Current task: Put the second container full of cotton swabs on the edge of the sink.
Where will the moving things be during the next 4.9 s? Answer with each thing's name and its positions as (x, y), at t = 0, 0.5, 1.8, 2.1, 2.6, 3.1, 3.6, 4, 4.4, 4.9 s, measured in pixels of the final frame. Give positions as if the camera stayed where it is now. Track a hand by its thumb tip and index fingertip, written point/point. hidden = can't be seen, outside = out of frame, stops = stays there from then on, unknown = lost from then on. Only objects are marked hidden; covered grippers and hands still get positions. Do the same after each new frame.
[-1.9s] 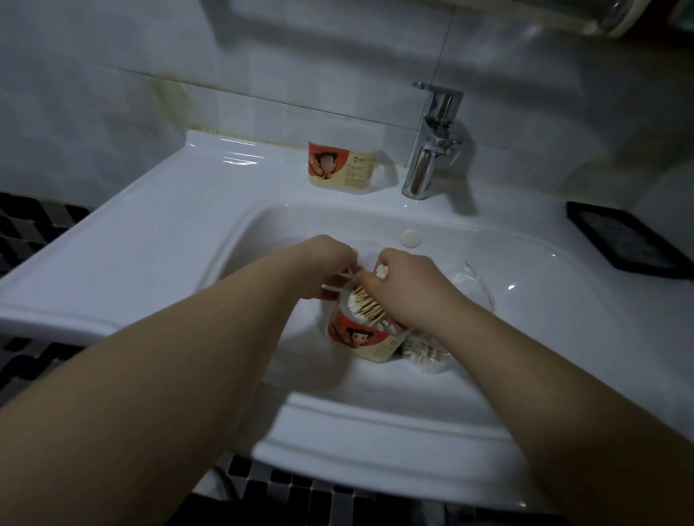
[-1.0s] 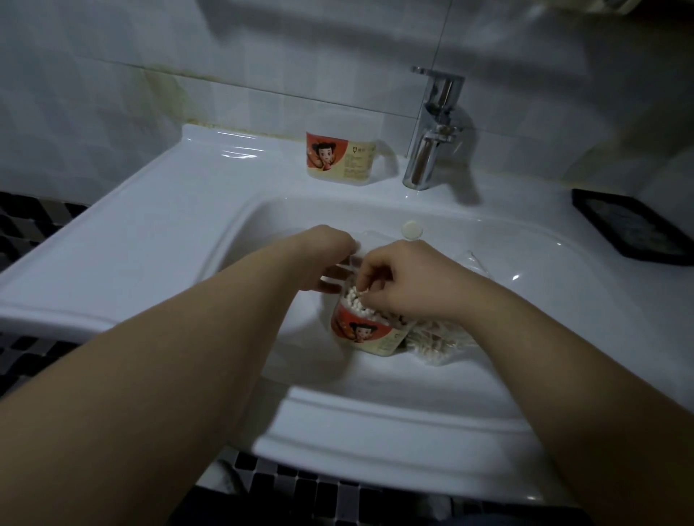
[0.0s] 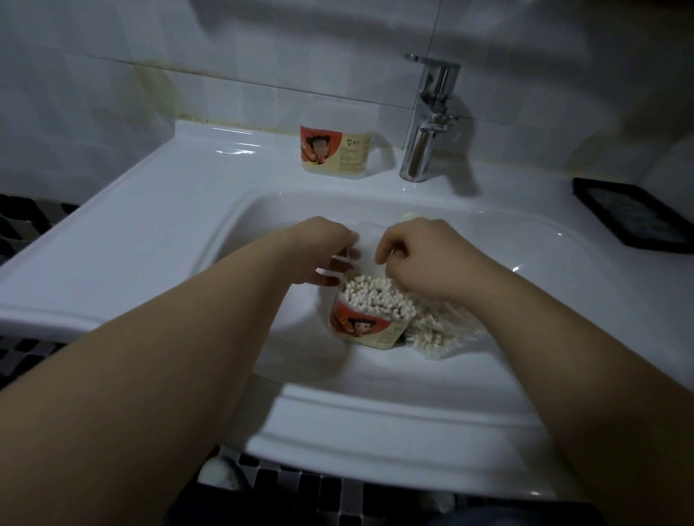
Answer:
clear plastic swab container with orange and cream label: (371, 312) (385, 316) (385, 309) (381, 304) (393, 234) (386, 224) (376, 197) (278, 153) (201, 126) (199, 120)
left hand: (357, 239)/(358, 248) (353, 224)/(362, 251) (369, 290)/(359, 279) (380, 318)/(372, 271) (383, 238)/(375, 181) (374, 202)/(369, 168) (377, 194)/(349, 134) (250, 148)/(231, 92) (177, 129)/(167, 78) (173, 126)/(146, 93)
right hand: (401, 255)/(377, 265) (433, 217)/(436, 261) (425, 307)/(429, 303) (418, 302)/(423, 300) (426, 211)/(423, 208) (423, 205)/(419, 203) (420, 170)/(412, 170) (299, 142)/(311, 116) (223, 117)/(228, 93) (219, 128)/(213, 92)

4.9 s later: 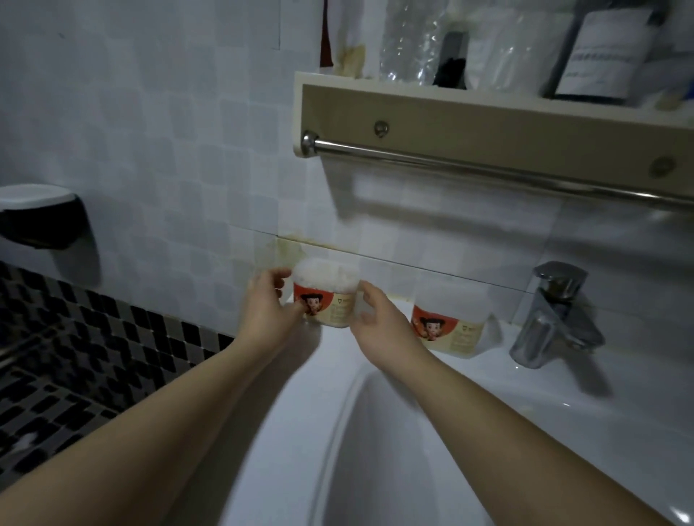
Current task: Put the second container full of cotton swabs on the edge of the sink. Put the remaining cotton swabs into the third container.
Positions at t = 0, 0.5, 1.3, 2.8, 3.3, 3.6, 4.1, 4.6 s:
clear plastic swab container with orange and cream label: (450, 320) (448, 321) (497, 390) outside outside outside outside outside
left hand: (305, 299)/(289, 271) (409, 334)/(399, 296) (504, 411)/(460, 348) outside/(581, 483) outside/(498, 447) outside/(460, 452) outside/(464, 459) (572, 509)/(562, 492)
right hand: (349, 312)/(346, 279) (482, 330)/(481, 293) (523, 410)/(535, 346) (680, 447)/(640, 509) (605, 483)/(583, 459) outside/(532, 503) outside outside

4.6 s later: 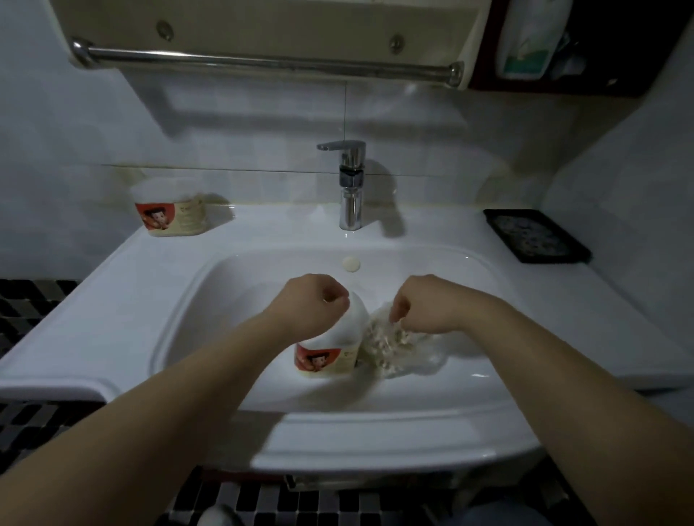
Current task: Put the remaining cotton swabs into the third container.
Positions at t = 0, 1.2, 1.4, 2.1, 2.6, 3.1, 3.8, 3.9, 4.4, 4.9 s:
clear plastic bag of cotton swabs: (401, 345) (400, 331) (402, 344) (395, 330) stops
bunch of wooden cotton swabs: hidden hidden hidden (404, 292) (395, 289) (391, 282) (396, 283) (365, 276) (365, 263) (365, 266)
left hand: (345, 296)/(347, 292) (371, 311)/(378, 308) (371, 312)/(382, 307) (380, 283)/(384, 277) (360, 290)/(363, 289) (378, 284)/(382, 265) (372, 290)/(383, 288) (360, 281)/(369, 280) (361, 261)/(378, 264) (364, 267)/(374, 278)
right hand: (410, 320)/(395, 325) (395, 302)/(385, 304) (397, 343)/(392, 342) (398, 295)/(392, 295) (395, 289)/(392, 288) (396, 277)/(391, 273) (411, 271)/(405, 270) (413, 268)/(407, 267) (402, 269)/(398, 268) (398, 280)/(389, 267)

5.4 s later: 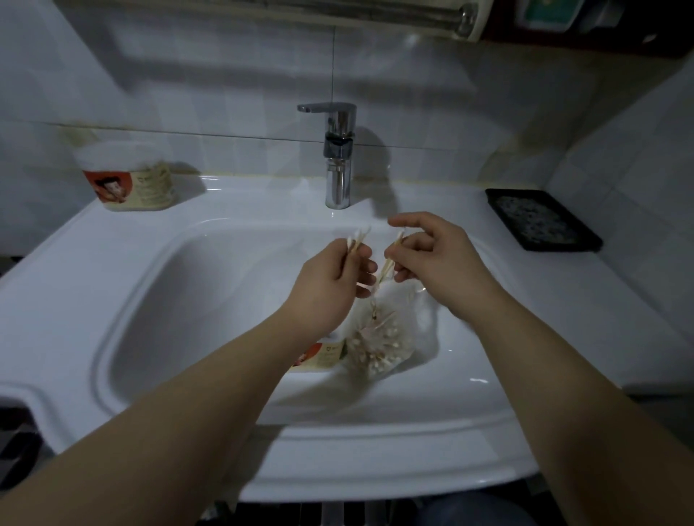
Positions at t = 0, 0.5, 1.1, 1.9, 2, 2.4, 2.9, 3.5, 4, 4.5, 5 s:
clear plastic bag of cotton swabs: (382, 338) (382, 338) (382, 338) (378, 351) (379, 352) (383, 357) (383, 350) (381, 350) (385, 356) (382, 352) (377, 346)
bunch of wooden cotton swabs: (356, 245) (374, 265) (372, 260) (347, 268) (351, 268) (361, 277) (350, 254) (363, 264) (362, 260) (370, 273) (359, 271)
left hand: (352, 248)/(369, 256) (363, 271)/(377, 284) (367, 269)/(385, 282) (350, 259)/(361, 255) (357, 259)/(367, 257) (360, 282)/(360, 294) (353, 259)/(355, 271) (368, 268)/(369, 282) (367, 263)/(369, 279) (368, 280)/(373, 292) (355, 275)/(357, 288)
right hand: (392, 250)/(390, 223) (390, 252)/(388, 231) (380, 255)/(374, 230) (380, 321)/(375, 324) (380, 323)/(380, 320) (378, 331)/(382, 329) (386, 318)/(377, 327) (383, 317)/(384, 325) (386, 327)/(394, 330) (386, 313)/(396, 330) (381, 308)/(383, 317)

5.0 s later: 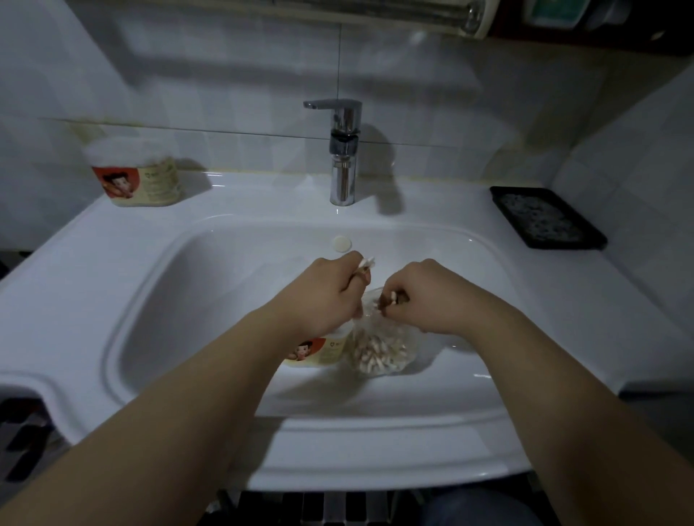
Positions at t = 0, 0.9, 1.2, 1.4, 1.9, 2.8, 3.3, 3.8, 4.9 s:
bunch of wooden cotton swabs: (364, 267) (344, 246) (356, 250) (366, 258) (368, 268) (351, 261) (339, 251) (347, 257) (363, 262)
left hand: (360, 271)/(362, 284) (358, 243)/(353, 259) (372, 257)/(365, 264) (371, 271)/(370, 272) (374, 274)/(364, 278) (384, 284)/(362, 273) (344, 263)/(356, 257) (374, 262)/(374, 275) (373, 265)/(375, 275)
right hand: (386, 305)/(388, 313) (388, 264)/(391, 270) (387, 265)/(390, 271) (382, 274)/(383, 270) (381, 276)/(373, 262) (391, 244)/(395, 228) (398, 251)/(398, 233) (380, 257)/(374, 243) (380, 263)/(359, 250)

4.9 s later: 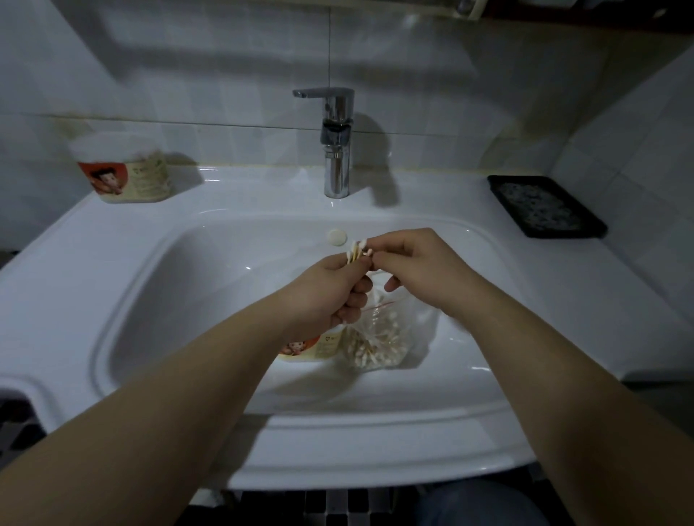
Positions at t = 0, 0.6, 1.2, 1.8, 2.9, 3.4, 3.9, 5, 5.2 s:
clear plastic bag of cotton swabs: (378, 337) (378, 337) (378, 337) (374, 347) (379, 332) (374, 329) (382, 335) (371, 326) (371, 323)
bunch of wooden cotton swabs: (357, 255) (348, 274) (328, 266) (347, 283) (349, 276) (347, 268) (351, 279) (338, 260) (335, 259)
left hand: (368, 258)/(370, 268) (365, 259)/(361, 275) (353, 264)/(325, 282) (362, 302)/(346, 303) (368, 298)/(355, 288) (364, 281)/(357, 280) (384, 309)/(361, 292) (355, 270)/(354, 277) (353, 265)/(352, 274)
right hand: (375, 255)/(353, 243) (343, 310)/(334, 241) (384, 306)/(368, 310) (387, 342)/(373, 330) (387, 306)/(373, 313) (380, 289)/(378, 299) (376, 289)/(373, 291) (375, 268)/(367, 259) (380, 247)/(373, 238)

